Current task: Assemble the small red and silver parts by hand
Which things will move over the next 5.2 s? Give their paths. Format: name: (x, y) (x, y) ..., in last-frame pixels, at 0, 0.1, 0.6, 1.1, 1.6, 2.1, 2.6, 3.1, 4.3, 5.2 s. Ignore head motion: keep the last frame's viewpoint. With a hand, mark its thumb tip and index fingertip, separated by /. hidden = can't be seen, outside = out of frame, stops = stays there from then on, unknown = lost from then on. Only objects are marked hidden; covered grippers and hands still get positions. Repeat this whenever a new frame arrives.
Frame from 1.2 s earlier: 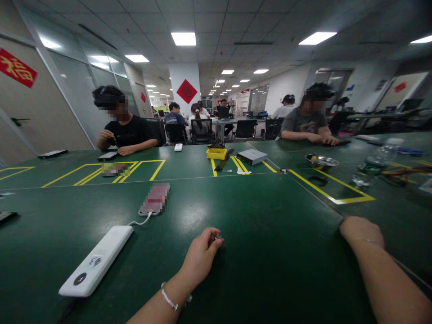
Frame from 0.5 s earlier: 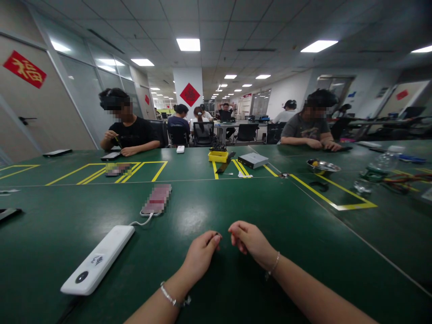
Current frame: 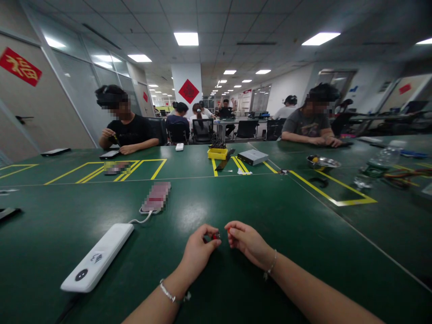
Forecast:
small dark red and silver part: (216, 236) (216, 237) (219, 240) (220, 241) (222, 245) (225, 245) hidden hidden hidden hidden
small orange-red cap: (228, 232) (228, 232) (225, 235) (223, 237) (228, 242) (229, 239) hidden hidden hidden hidden
left hand: (218, 241)/(219, 235) (218, 242)/(217, 235) (217, 241)/(218, 241) (217, 243)/(219, 240) (218, 248)/(219, 243) (223, 252)/(223, 233) (206, 234)/(206, 225) (207, 238)/(208, 228) (218, 252)/(222, 236) (218, 252)/(222, 235)
right hand: (229, 231)/(226, 230) (229, 231)/(226, 231) (226, 231)/(224, 234) (221, 235)/(224, 244) (230, 239)/(220, 249) (234, 232)/(227, 239) (336, 217)/(345, 226) (358, 229)/(378, 236) (351, 223)/(365, 225) (362, 230)/(369, 228)

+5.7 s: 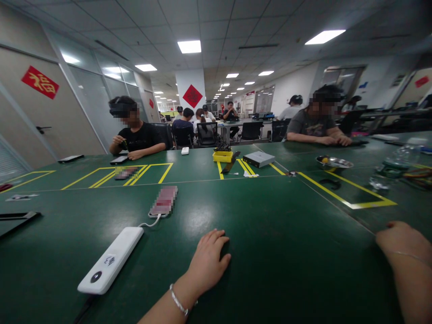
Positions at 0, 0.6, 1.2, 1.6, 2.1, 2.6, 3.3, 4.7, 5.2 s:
small dark red and silver part: hidden hidden (369, 211) (321, 220) (227, 238) (222, 229) (225, 231) (229, 241) (231, 243)
small orange-red cap: hidden hidden hidden (393, 238) (393, 238) (334, 235) (238, 231) (236, 241) (238, 239)
left hand: (227, 256)/(230, 239) (227, 256)/(230, 240) (226, 255)/(229, 240) (231, 250)/(234, 249) (221, 235)/(221, 240) (218, 230)/(217, 231) (223, 232)/(225, 235) (229, 247)/(230, 241) (228, 247)/(230, 242)
right hand: (381, 234)/(386, 226) (376, 233)/(378, 224) (360, 212)/(360, 206) (235, 253)/(227, 251) (327, 209)/(332, 202) (378, 227)/(369, 230) (238, 229)/(236, 228) (234, 243)/(233, 239) (237, 241)/(236, 238)

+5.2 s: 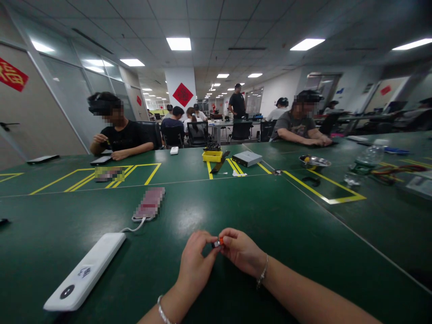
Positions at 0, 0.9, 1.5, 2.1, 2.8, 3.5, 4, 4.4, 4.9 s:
small dark red and silver part: (215, 244) (217, 247) (319, 205) (337, 215) (369, 232) (347, 223) hidden hidden hidden
small orange-red cap: (221, 240) (223, 246) hidden hidden (363, 230) (347, 221) (340, 217) hidden hidden
left hand: (215, 247)/(217, 242) (215, 248)/(219, 244) (204, 237)/(204, 227) (206, 240)/(205, 232) (212, 248)/(211, 231) stops
right hand: (223, 241)/(223, 238) (224, 247)/(216, 237) (317, 209)/(314, 209) (344, 219)/(351, 218) (228, 254)/(219, 236) (353, 228)/(344, 224) (341, 222)/(337, 219) unknown

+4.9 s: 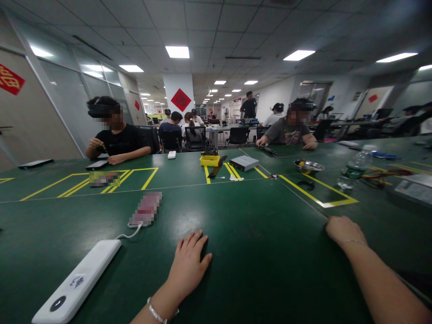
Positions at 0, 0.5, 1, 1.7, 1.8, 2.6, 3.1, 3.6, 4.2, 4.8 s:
small dark red and silver part: hidden (323, 210) (291, 221) (211, 249) (211, 248) (207, 242) (209, 246) (211, 245) (208, 247) (254, 212)
small orange-red cap: hidden hidden (329, 223) hidden hidden (216, 241) (215, 243) (216, 245) (213, 243) hidden
left hand: (208, 254)/(208, 237) (208, 254)/(207, 237) (216, 259)/(218, 255) (212, 248)/(215, 249) (213, 250)/(214, 251) (207, 242)/(213, 239) (210, 249)/(212, 245) (211, 249)/(213, 245) (210, 248)/(211, 247) (207, 247)/(206, 235)
right hand: (332, 226)/(329, 227) (322, 214)/(317, 212) (214, 254)/(213, 247) (324, 224)/(324, 223) (326, 225)/(324, 225) (218, 232)/(218, 237) (216, 241)/(216, 243) (216, 238)/(217, 243) (220, 239)/(210, 245) (253, 208)/(252, 209)

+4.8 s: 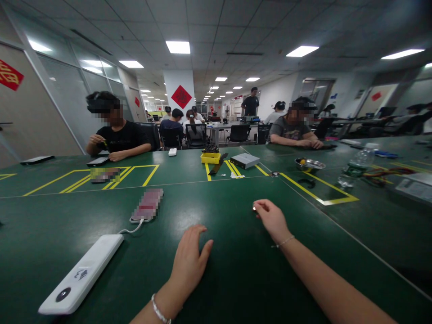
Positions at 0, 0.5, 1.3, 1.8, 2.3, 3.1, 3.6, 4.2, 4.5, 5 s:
small dark red and silver part: (254, 209) (293, 216) (354, 227) (354, 227) (314, 223) (252, 217) (208, 242) (209, 238) (211, 239) (214, 242)
small orange-red cap: hidden hidden (353, 227) (353, 227) (353, 227) (353, 227) (353, 227) (288, 213) (270, 210) (226, 235)
left hand: (207, 242)/(206, 231) (204, 238)/(205, 236) (213, 253)/(213, 232) (218, 262)/(218, 238) (217, 260)/(218, 238) (217, 257)/(215, 236) (210, 246)/(211, 240) (208, 243)/(211, 236) (210, 244)/(212, 241) (214, 246)/(216, 240)
right hand: (253, 205)/(252, 206) (352, 221)/(349, 224) (250, 223)/(246, 208) (273, 215)/(271, 208) (352, 228)/(363, 228) (253, 218)/(250, 217) (270, 212)/(269, 204) (338, 223)/(333, 223) (274, 212)/(270, 210) (228, 235)/(224, 236)

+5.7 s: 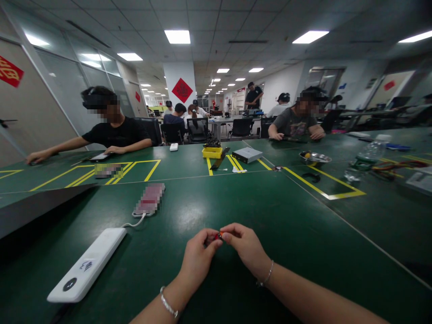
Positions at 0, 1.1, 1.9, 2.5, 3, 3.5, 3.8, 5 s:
small dark red and silver part: (217, 237) (223, 235) (303, 228) (358, 223) hidden hidden hidden hidden
small orange-red cap: (221, 234) (225, 230) (301, 224) (352, 219) hidden hidden hidden hidden
left hand: (219, 241)/(221, 239) (222, 250)/(217, 229) (206, 238)/(207, 226) (208, 240)/(211, 224) (211, 243)/(214, 229) stops
right hand: (222, 235)/(220, 232) (227, 229)/(225, 228) (343, 214)/(347, 216) (226, 242)/(219, 226) (326, 206)/(339, 204) unknown

